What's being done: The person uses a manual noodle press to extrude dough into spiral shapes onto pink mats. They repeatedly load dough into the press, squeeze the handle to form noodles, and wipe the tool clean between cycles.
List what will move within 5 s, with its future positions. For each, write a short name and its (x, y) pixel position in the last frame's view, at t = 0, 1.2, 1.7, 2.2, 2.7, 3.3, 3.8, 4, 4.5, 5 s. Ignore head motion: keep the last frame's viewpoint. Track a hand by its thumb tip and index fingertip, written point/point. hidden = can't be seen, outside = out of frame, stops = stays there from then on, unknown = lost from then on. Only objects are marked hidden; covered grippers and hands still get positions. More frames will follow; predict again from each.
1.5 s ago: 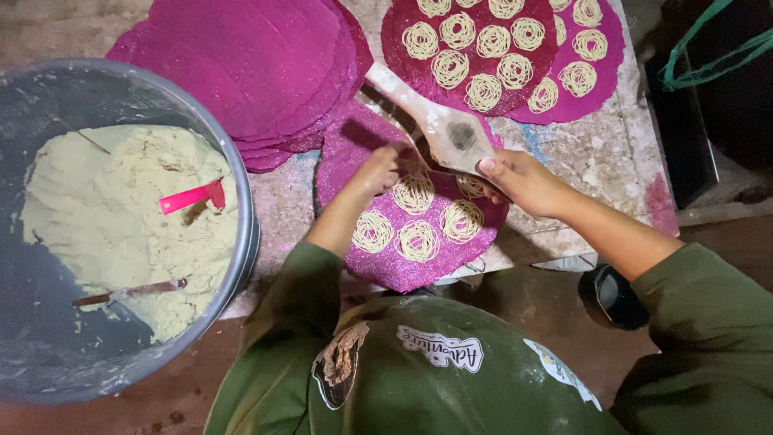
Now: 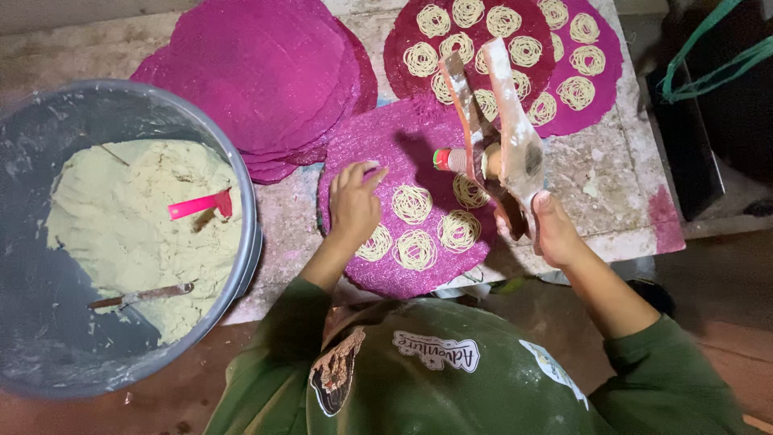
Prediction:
wooden noodle press: (507, 157) (395, 189) (383, 178) (382, 167) (395, 150) (364, 144) (351, 131) (363, 137) (367, 116) (387, 88)
left hand: (371, 196)/(387, 175) (264, 151)/(298, 156) (264, 141)/(293, 151) (265, 135)/(293, 137) (349, 204)/(345, 176) (256, 101)/(277, 116) (254, 94)/(268, 107) (267, 104)/(279, 117) (310, 108)/(358, 128) (335, 160)/(324, 121)
right hand: (547, 195)/(500, 205) (430, 199)/(451, 229) (413, 190)/(426, 191) (409, 178)/(421, 181) (420, 168)/(430, 184) (395, 155)/(414, 166) (374, 137)/(386, 133) (386, 141)/(398, 148) (396, 127)/(407, 138) (412, 109)/(412, 122)

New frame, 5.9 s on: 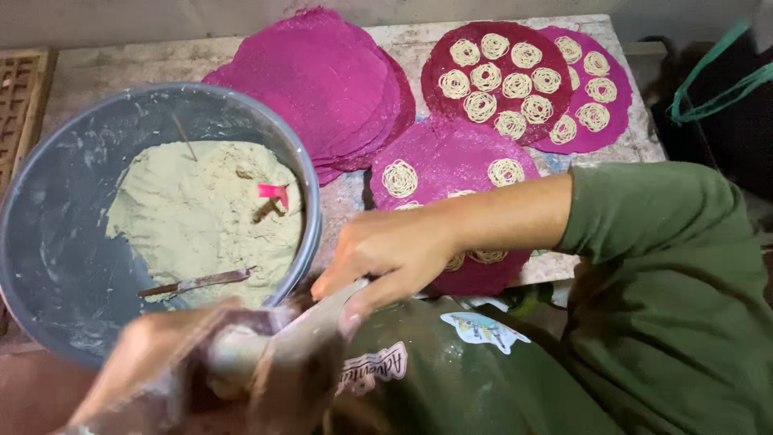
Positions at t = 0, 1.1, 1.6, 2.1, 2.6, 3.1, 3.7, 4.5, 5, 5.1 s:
wooden noodle press: (272, 356) (79, 291) (67, 282) (91, 245) (158, 241) (90, 232) (128, 239) (164, 234) (72, 236) (60, 237)
dough knife: (196, 284) hidden hidden (208, 199) (201, 215) (194, 230) (216, 198) (181, 225) (158, 243) (187, 238)
left hand: (253, 420)/(287, 408) (106, 270)/(44, 265) (98, 259)/(46, 254) (127, 235)/(68, 221) (185, 234)/(140, 209) (122, 226)/(68, 211) (142, 226)/(52, 204) (198, 239)/(158, 208) (107, 232)/(39, 220) (96, 234)/(17, 219)
right hand: (351, 334)/(352, 302) (234, 245)/(238, 242) (242, 253)/(247, 250) (259, 176)/(237, 175) (185, 231)/(170, 230) (229, 237)/(192, 221) (240, 181)/(233, 180) (207, 231)/(202, 224) (194, 244)/(147, 234) (222, 235)/(190, 230)

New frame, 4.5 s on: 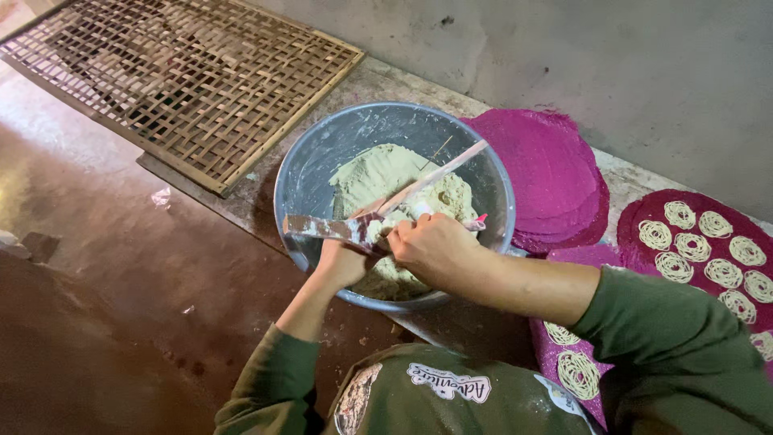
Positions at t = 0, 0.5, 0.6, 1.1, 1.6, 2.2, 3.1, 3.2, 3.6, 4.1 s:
wooden noodle press: (374, 225) (326, 190) (323, 187) (329, 198) (333, 208) (425, 248) (638, 406) outside outside (679, 431)
dough knife: (397, 228) (376, 230) (382, 236) (435, 188) (424, 189) (403, 223) (375, 269) stops
round pink mesh mat: (580, 338) (580, 338) (580, 338) (580, 338) (580, 338) (580, 338) (580, 338) (580, 338) (689, 389) (660, 362)
left hand: (391, 243)/(384, 205) (342, 199)/(321, 169) (340, 198)/(315, 163) (333, 229)/(337, 203) (333, 240)/(343, 216) (399, 298)/(419, 260) (580, 369)/(598, 335) (599, 315)/(605, 288) (542, 273)/(546, 260) (508, 360)/(495, 312)
right hand: (413, 245)/(413, 238) (397, 248)/(381, 222) (408, 251)/(390, 233) (444, 209)/(430, 187) (446, 208)/(431, 189) (492, 208)/(487, 150) outside/(605, 421) outside outside outside

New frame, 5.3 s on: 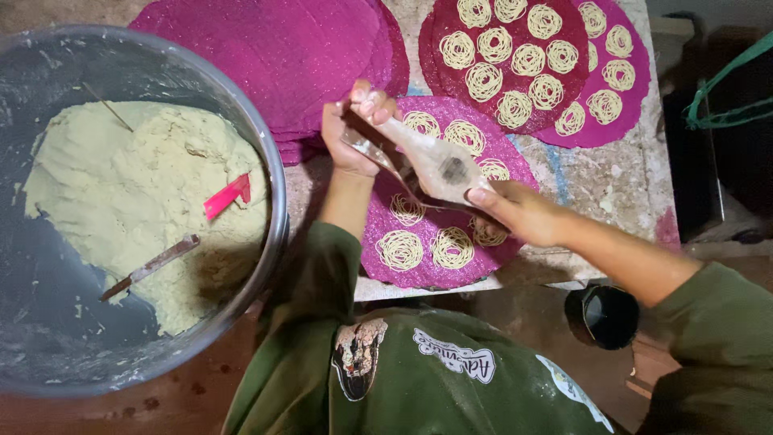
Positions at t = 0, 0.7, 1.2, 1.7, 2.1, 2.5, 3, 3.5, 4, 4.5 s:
wooden noodle press: (443, 172) (449, 163) (465, 143) (417, 126) (414, 114) (423, 112) (425, 98) (481, 113) (479, 164) (419, 184)
left hand: (343, 102)/(356, 104) (375, 134)/(394, 142) (369, 182)/(377, 157) (301, 62)/(329, 73) (306, 59)/(328, 66) (314, 58)/(336, 64) (366, 100)/(377, 109) (332, 151)/(325, 140) (364, 208)/(329, 172) (284, 134)/(323, 149)
right hand: (475, 192)/(485, 222) (479, 184)/(477, 203) (496, 166)/(484, 188) (445, 138)/(451, 151) (443, 126)/(453, 152) (453, 125)/(461, 149) (455, 118)/(454, 131) (513, 140)/(485, 165) (515, 188)/(488, 216) (453, 190)/(463, 215)

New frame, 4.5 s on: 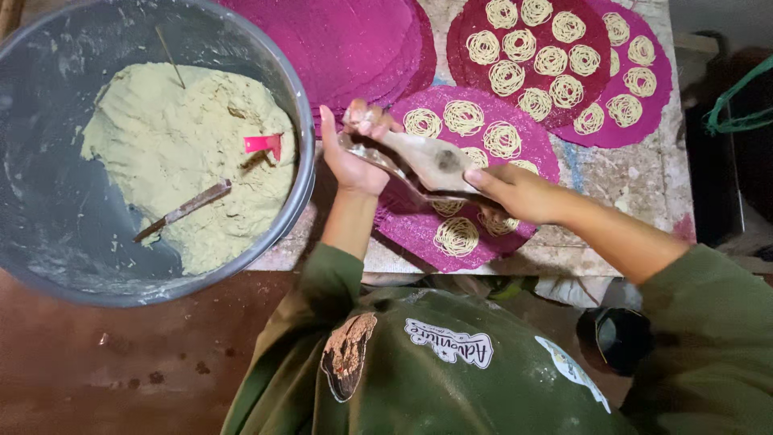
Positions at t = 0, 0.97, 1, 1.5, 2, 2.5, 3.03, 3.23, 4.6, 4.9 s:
wooden noodle press: (438, 166) (430, 152) (430, 152) (439, 143) (536, 177) (608, 253) (600, 228) (602, 233) (160, 213) (182, 178)
round pink mesh mat: (326, 27) (326, 27) (326, 27) (326, 27) (326, 27) (336, 14) (449, 143) (462, 165) (415, 148) (415, 148)
left hand: (318, 107)/(352, 123) (324, 108)/(351, 119) (322, 108)/(350, 117) (363, 156)/(374, 155) (365, 107)/(369, 90) (344, 55)/(340, 50) (464, 190)/(471, 184) (461, 231)/(475, 220) (111, 220)/(158, 227) (196, 219)/(212, 205)
right hand: (470, 174)/(478, 204) (460, 164)/(467, 176) (459, 164)/(467, 181) (465, 163)/(459, 168) (558, 218)/(513, 219) (614, 292)/(574, 271) (608, 268)/(566, 250) (610, 278)/(567, 259) (340, 191)/(330, 168) (174, 78)/(130, 65)

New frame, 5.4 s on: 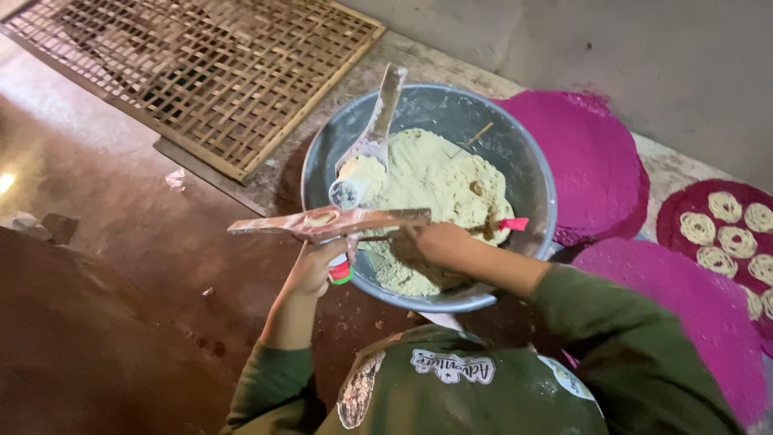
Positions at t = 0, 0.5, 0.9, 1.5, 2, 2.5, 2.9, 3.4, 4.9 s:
wooden noodle press: (336, 211) (344, 213) (334, 176) (379, 196) (358, 187) (334, 196) (335, 196) (356, 199) (375, 191)
dough knife: (389, 234) (428, 163) (409, 190) (462, 172) (428, 159) (439, 175) (449, 188) (462, 205) (452, 208)
left hand: (349, 242)/(348, 217) (350, 246)/(352, 222) (355, 208)/(361, 202) (397, 214)/(357, 154) (382, 214)/(369, 183) (351, 193)/(322, 167) (352, 197)/(326, 169) (384, 209)/(357, 164) (392, 198)/(362, 143)
right hand: (422, 239)/(416, 227) (487, 195)/(456, 161) (442, 225)/(424, 191) (489, 193)/(474, 177) (473, 178)/(441, 150) (406, 225)/(406, 226) (428, 259)/(431, 257) (491, 212)/(470, 206) (482, 226)/(465, 216)

